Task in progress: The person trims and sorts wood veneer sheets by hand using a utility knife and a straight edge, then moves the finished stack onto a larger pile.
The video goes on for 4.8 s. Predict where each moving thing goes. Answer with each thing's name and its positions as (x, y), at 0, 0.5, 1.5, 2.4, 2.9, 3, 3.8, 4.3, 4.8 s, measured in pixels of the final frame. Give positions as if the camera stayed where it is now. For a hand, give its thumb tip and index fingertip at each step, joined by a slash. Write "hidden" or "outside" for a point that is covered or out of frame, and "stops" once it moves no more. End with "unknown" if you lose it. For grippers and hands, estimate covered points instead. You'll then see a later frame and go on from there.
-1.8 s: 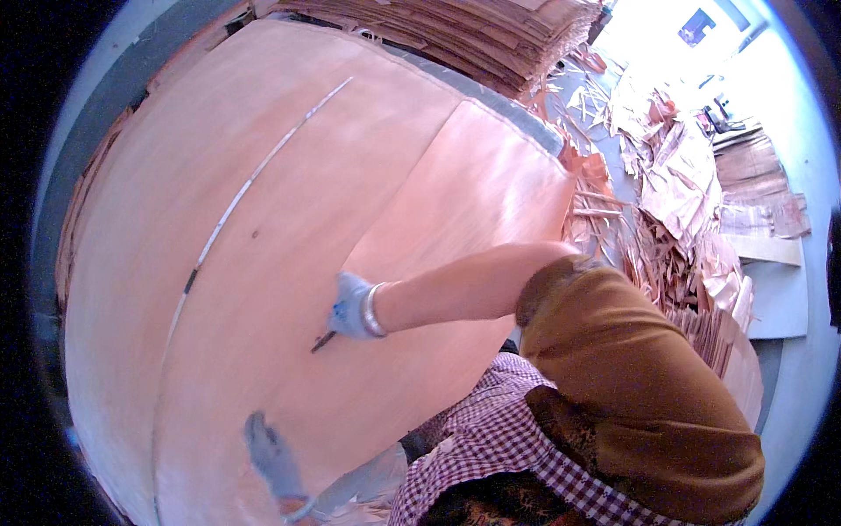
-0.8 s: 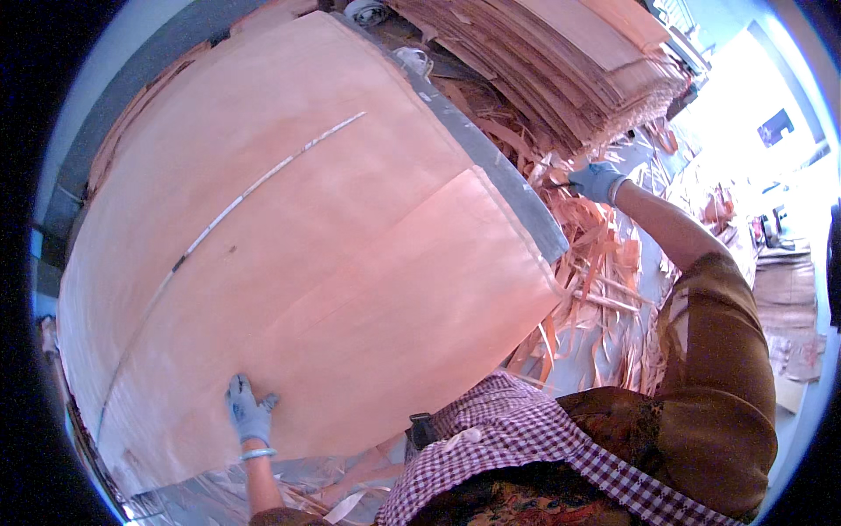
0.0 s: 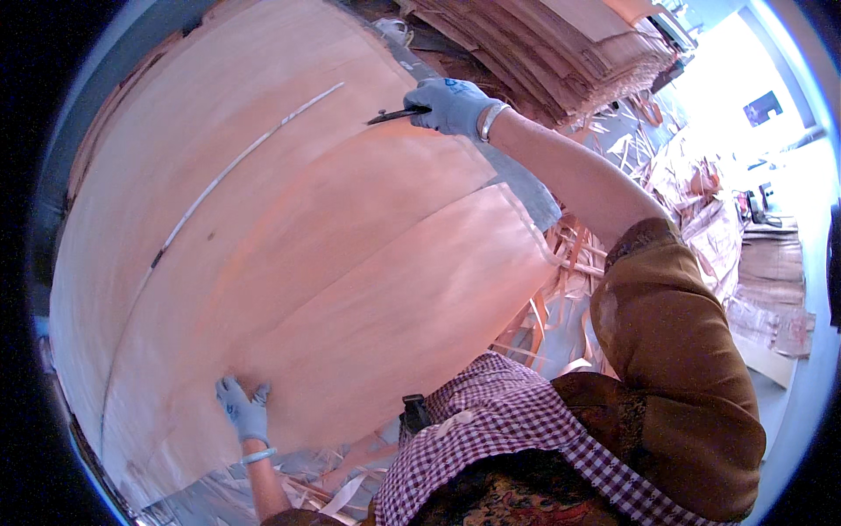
black utility knife: (398, 114) (436, 153) (452, 139) (450, 163) (440, 154) (440, 153) (444, 159) stops
large veneer sheet: (223, 204) (228, 196) (219, 197) (253, 230) (265, 215) (265, 212) (262, 223) stops
narrow veneer sheet: (374, 329) (376, 313) (391, 311) (390, 323) (402, 313) (402, 309) stops
left hand: (266, 386)/(233, 384) (260, 386)/(230, 378) (474, 246)/(451, 233) (471, 241)/(447, 237) (473, 235)/(451, 221) (474, 233)/(453, 211) (480, 229)/(459, 195) (482, 229)/(464, 195) (481, 231)/(465, 199)
right hand: (416, 122)/(418, 114) (453, 157)/(437, 145) (468, 151)/(462, 144) (469, 161)/(461, 155) (460, 156)/(447, 151) (460, 154)/(446, 150) (461, 154)/(448, 153) stops

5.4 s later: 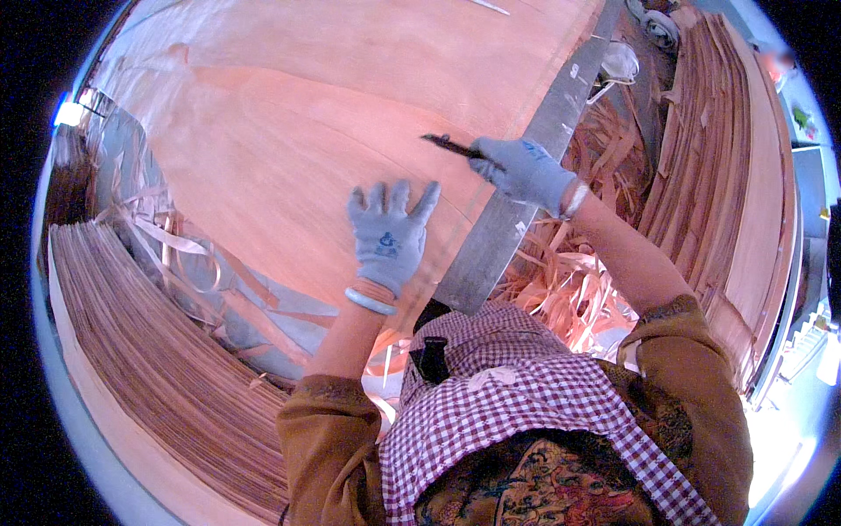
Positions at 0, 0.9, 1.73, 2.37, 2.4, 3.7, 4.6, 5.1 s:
black utility knife: (456, 147) (528, 207) outside (632, 67) (632, 67) (707, 73) (676, 42) (620, 89)
white paper tape strip: hidden hidden (605, 85) (586, 102) (586, 101) (670, 71) (652, 56) (579, 86)
left hand: (415, 223)/(435, 187) (418, 219)/(434, 188) (416, 228)/(425, 194) (412, 236)/(411, 212) (412, 236)/(411, 213) (698, 90)/(692, 87) (628, 68)/(624, 72) (574, 96)/(563, 100)
right hand: (474, 167)/(479, 162) (547, 215)/(538, 202) outside (622, 77)/(619, 82) (622, 78)/(619, 83) (713, 78)/(700, 79) (678, 45)/(674, 39) (626, 97)/(614, 91)

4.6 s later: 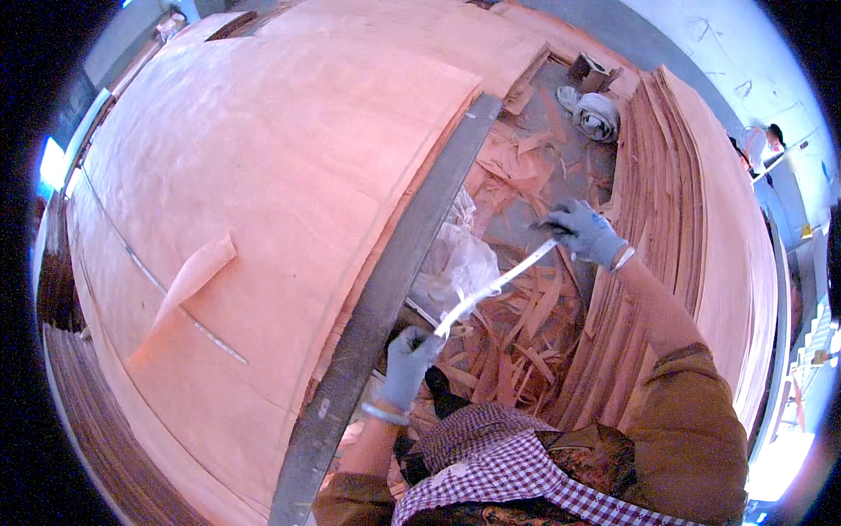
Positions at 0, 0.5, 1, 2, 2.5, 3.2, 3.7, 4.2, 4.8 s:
black utility knife: (552, 227) (455, 338) (437, 347) (311, 517) (236, 486) (234, 467) (253, 489) (260, 490) (187, 418)
white paper tape strip: (497, 284) (424, 319) (420, 361) (324, 518) (253, 491) (286, 467) (307, 483) (279, 489) (258, 438)
left hand: (438, 339)/(437, 341) (396, 361)/(388, 363) (391, 355)/(378, 345) outside (235, 522)/(239, 516) (250, 485)/(227, 473) (281, 516)/(258, 507) (292, 506)/(264, 493) (210, 449)/(189, 437)
right hand: (554, 233)/(550, 221) (460, 353)/(449, 341) (443, 357)/(435, 347) (321, 525)/(307, 519) (248, 499)/(248, 492) (246, 477)/(251, 471) (264, 494)/(263, 485) (265, 497)/(268, 488) (200, 430)/(206, 422)

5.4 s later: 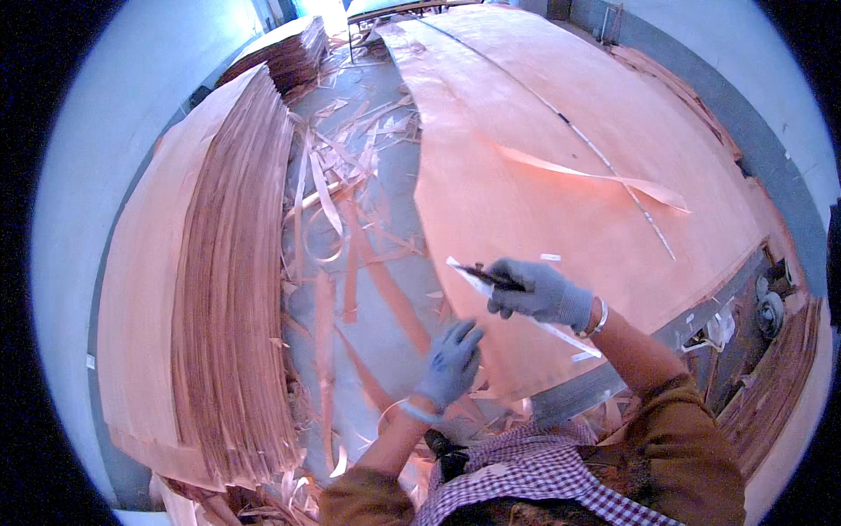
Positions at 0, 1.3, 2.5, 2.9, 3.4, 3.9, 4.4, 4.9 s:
black utility knife: (490, 277) (341, 158) (425, 76) (420, 77) (426, 72) (454, 90) (456, 106) (478, 125)
white paper tape strip: (552, 331) (329, 158) (418, 76) (415, 79) (421, 73) (415, 97) (416, 109) (431, 129)
long thin veneer strip: hidden hidden (446, 79) (453, 97) (508, 41) (525, 70) stops
left hand: (479, 351)/(482, 329) (302, 306)/(305, 308) (430, 73)/(440, 70) (446, 77)/(451, 77) (443, 36)/(449, 33) (411, 71)/(418, 69) (439, 99)/(451, 98) (444, 98)/(457, 97)
right hand: (491, 299)/(487, 288) (332, 163)/(335, 167) (414, 76)/(414, 82) (410, 76)/(412, 82) (417, 71)/(417, 76) (444, 90)/(446, 96) (447, 102)/(446, 113) (463, 125)/(463, 129)

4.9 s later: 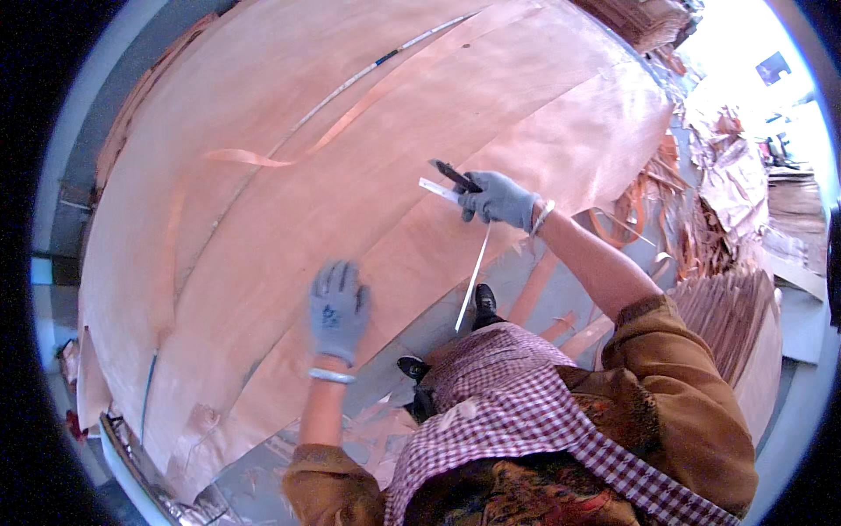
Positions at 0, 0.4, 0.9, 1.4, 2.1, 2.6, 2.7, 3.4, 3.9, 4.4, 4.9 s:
black utility knife: (456, 176) (463, 181) (575, 110) (547, 118) (512, 245) (390, 313) (369, 345) (305, 392) (330, 374) (443, 259) (457, 264)
white paper tape strip: (477, 263) (483, 262) (587, 188) (580, 177) (528, 274) (458, 371) (459, 381) (447, 420) (336, 394) (408, 357) (494, 307)
left hand: (361, 291)/(353, 264) (451, 215)/(446, 191) (476, 194)/(469, 167) (544, 141)/(539, 122) (519, 271)/(525, 267) (468, 367)/(466, 364) (466, 375)/(463, 374) (451, 415)/(440, 416) (331, 404)/(317, 399) (352, 405)/(339, 402) (449, 313)/(440, 315)
right hand: (462, 203)/(463, 204) (457, 204)/(471, 204) (576, 126)/(575, 129) (552, 134)/(555, 139) (531, 261)/(522, 252) (413, 312)/(416, 299) (386, 344)/(386, 326) (319, 386)/(314, 374) (350, 364)/(346, 352) (467, 260)/(470, 245) (480, 252)/(476, 243)

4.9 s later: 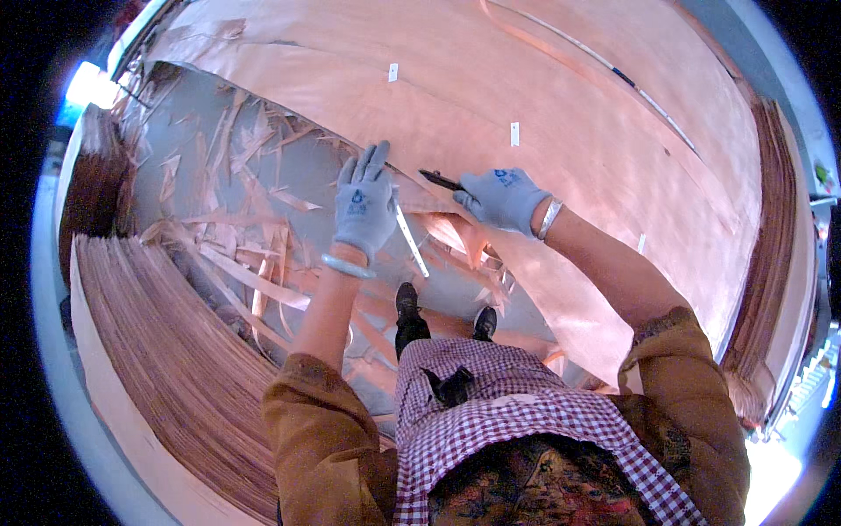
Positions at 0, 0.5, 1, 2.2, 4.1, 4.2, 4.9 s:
black utility knife: (443, 180) (433, 180) (550, 258) (620, 328) (625, 373) (615, 372) outside
white paper tape strip: (409, 239) (398, 227) (388, 216) hidden (403, 344) (393, 338) (179, 285)
wide tapered veneer strip: hidden hidden hidden (606, 360) (564, 382) (556, 384) outside
left hand: (389, 190)/(386, 182) (384, 187)/(383, 175) (386, 188)/(387, 176) (581, 338)/(593, 323) (353, 353)/(347, 320) (329, 355)/(322, 324) (164, 293)/(166, 288)
right hand: (462, 199)/(472, 199) (461, 203)/(467, 198) (560, 282)/(567, 277) (629, 349)/(628, 339) (627, 376)/(624, 374) (616, 371)/(613, 370) outside

